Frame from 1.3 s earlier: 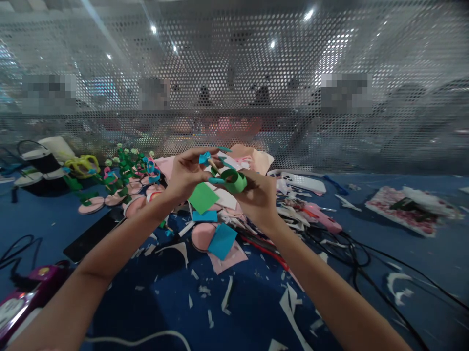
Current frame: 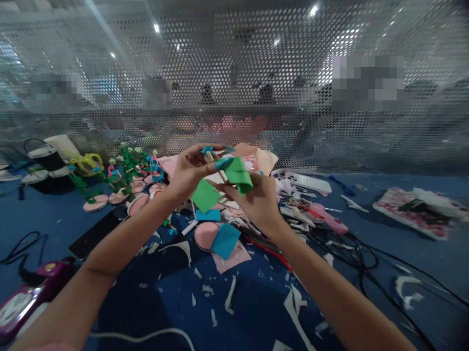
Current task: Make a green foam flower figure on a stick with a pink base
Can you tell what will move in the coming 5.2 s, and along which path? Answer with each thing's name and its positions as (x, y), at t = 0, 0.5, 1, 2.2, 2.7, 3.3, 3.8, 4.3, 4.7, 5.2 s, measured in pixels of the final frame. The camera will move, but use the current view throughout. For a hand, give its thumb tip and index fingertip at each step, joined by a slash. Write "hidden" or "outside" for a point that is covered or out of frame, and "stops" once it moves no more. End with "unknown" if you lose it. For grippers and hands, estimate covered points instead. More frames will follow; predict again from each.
wooden stick with blue foam flower: (216, 166) (215, 165) (215, 165) (231, 162) (218, 165) (215, 168) (217, 169) (221, 166) (215, 169) (220, 166)
green foam strip: (238, 174) (231, 153) (230, 153) (221, 163) (215, 163) (214, 167) (215, 167) (219, 162) (214, 166) (218, 163)
left hand: (225, 167)/(221, 150) (219, 155)/(212, 148) (221, 156)/(208, 160) (229, 179)/(239, 157) (228, 166)/(226, 160) (230, 169)/(227, 164) (233, 171)/(229, 162) (229, 171)/(225, 158) (231, 173)/(230, 163) (231, 170)/(230, 158)

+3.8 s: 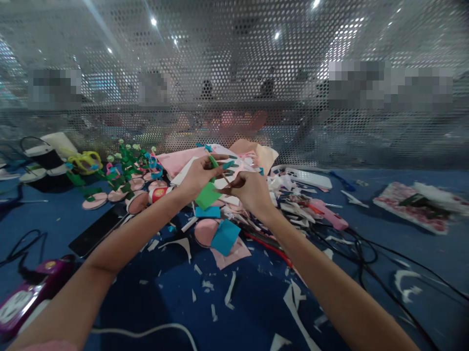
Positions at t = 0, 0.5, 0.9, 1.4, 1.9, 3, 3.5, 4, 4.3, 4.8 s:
wooden stick with blue foam flower: (216, 166) (220, 162) (214, 165) (219, 163) (225, 161) (220, 161) (222, 158) (220, 159) (224, 155) (216, 164)
green foam strip: (214, 163) (218, 158) (213, 162) (217, 159) (224, 162) (221, 160) (223, 160) (220, 157) (223, 150) (214, 154)
left hand: (232, 167)/(229, 158) (229, 167)/(225, 154) (231, 169)/(230, 159) (231, 166)/(230, 154) (227, 176)/(229, 156) (233, 172)/(229, 161) (236, 177)/(235, 163) (233, 174)/(230, 161) (227, 166)/(227, 150) (224, 163)/(226, 153)
right hand: (219, 189)/(232, 189) (225, 183)/(226, 186) (217, 189)/(231, 189) (223, 185)/(227, 189) (219, 184)/(235, 188) (212, 186)/(225, 192) (214, 189)/(220, 189) (213, 188)/(216, 190) (216, 183)/(219, 186) (208, 191)/(215, 195)

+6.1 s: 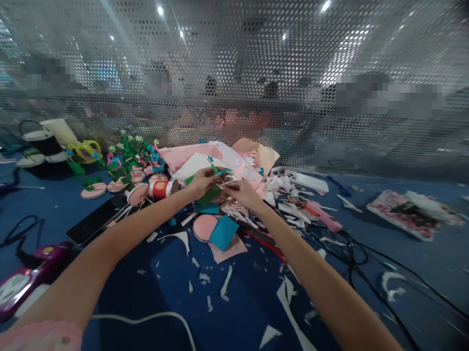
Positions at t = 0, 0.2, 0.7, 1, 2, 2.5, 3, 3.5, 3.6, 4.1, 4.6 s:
wooden stick with blue foam flower: (216, 173) (218, 175) (217, 176) (216, 175) (218, 157) (219, 157) (218, 156) (219, 154) stops
green foam strip: (215, 171) (217, 173) (216, 173) (215, 171) (219, 155) (217, 152) (217, 152) (217, 148) (217, 148) (214, 147) (219, 149)
left hand: (225, 175)/(224, 171) (225, 177)/(225, 172) (223, 175)/(224, 172) (225, 173)/(224, 172) (234, 161)/(232, 162) (232, 157)/(234, 160) (232, 153)/(231, 163) (233, 159)/(235, 167) (233, 161)/(237, 169) (234, 154)/(230, 164) (237, 164)/(239, 174)
right hand: (217, 189)/(222, 194) (218, 194)/(226, 198) (215, 195)/(220, 199) (218, 195)/(223, 196) (217, 185)/(221, 186) (220, 183)/(223, 182) (216, 193)/(220, 192) (220, 191)/(223, 191) (221, 192)/(222, 192) (220, 191)/(224, 189) (227, 192)/(232, 193)

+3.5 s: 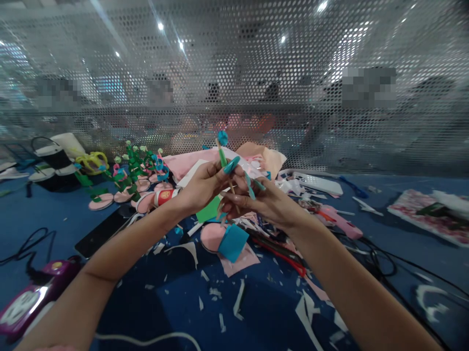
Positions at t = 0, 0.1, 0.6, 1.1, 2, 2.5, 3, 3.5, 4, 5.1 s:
green foam strip: (223, 158) (223, 158) (220, 157) (224, 159) (223, 160) (224, 159) (228, 160) (231, 162) stops
left hand: (240, 169)/(243, 177) (241, 172)/(245, 179) (241, 164)/(237, 173) (245, 175)/(247, 183) (244, 172)/(244, 174) (244, 174)/(242, 180) (247, 175)/(245, 181) (257, 183)/(253, 186) (255, 177)/(255, 170) (253, 173)/(244, 187)
right hand: (228, 203)/(231, 201) (229, 205)/(230, 203) (228, 203)/(232, 200) (235, 205)/(241, 203) (225, 193)/(231, 189) (230, 199)/(226, 196) (227, 201)/(233, 192) (233, 209)/(231, 200) (223, 202)/(229, 201) (226, 206)/(227, 203)

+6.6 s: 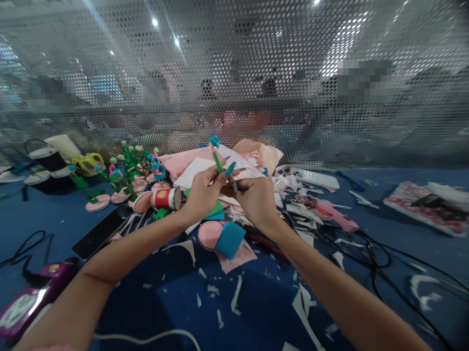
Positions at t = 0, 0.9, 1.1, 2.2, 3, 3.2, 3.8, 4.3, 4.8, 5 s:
wooden stick with blue foam flower: (219, 164) (218, 160) (217, 160) (223, 169) (221, 171) (222, 171) (221, 175) (221, 171) stops
green foam strip: (218, 162) (216, 157) (216, 156) (223, 167) (221, 170) stops
left hand: (235, 169)/(236, 176) (231, 166)/(221, 153) (229, 165)/(219, 152) (230, 180)/(231, 159) (227, 185)/(224, 164) (229, 179)/(223, 167) (227, 180)/(221, 164) (227, 182)/(227, 168) stops
right hand: (223, 187)/(226, 197) (213, 188)/(218, 188) (213, 188)/(217, 188) (211, 196)/(224, 196) (212, 197)/(220, 197) (214, 193)/(222, 196) (212, 198)/(217, 198) (214, 195)/(216, 192) (215, 197)/(218, 188) (215, 198)/(220, 189)

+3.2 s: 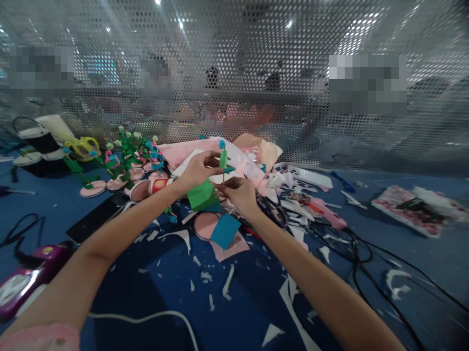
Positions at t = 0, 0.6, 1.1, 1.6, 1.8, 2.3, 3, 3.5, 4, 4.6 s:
wooden stick with blue foam flower: (223, 163) (221, 167) (221, 163) (221, 161) (221, 161) (214, 162) (213, 162) (214, 164) (215, 164) (218, 164)
green foam strip: (223, 160) (221, 166) (221, 165) (221, 163) (221, 163) (213, 167) (213, 167) (214, 168) (215, 167) (218, 166)
left hand: (229, 172)/(224, 159) (227, 172)/(221, 156) (227, 174)/(227, 160) (227, 174)/(226, 161) (227, 176)/(228, 163) (216, 153)/(214, 150) (215, 153)/(208, 154) (215, 156)/(213, 151) (220, 159)/(215, 150) (223, 164)/(219, 149)

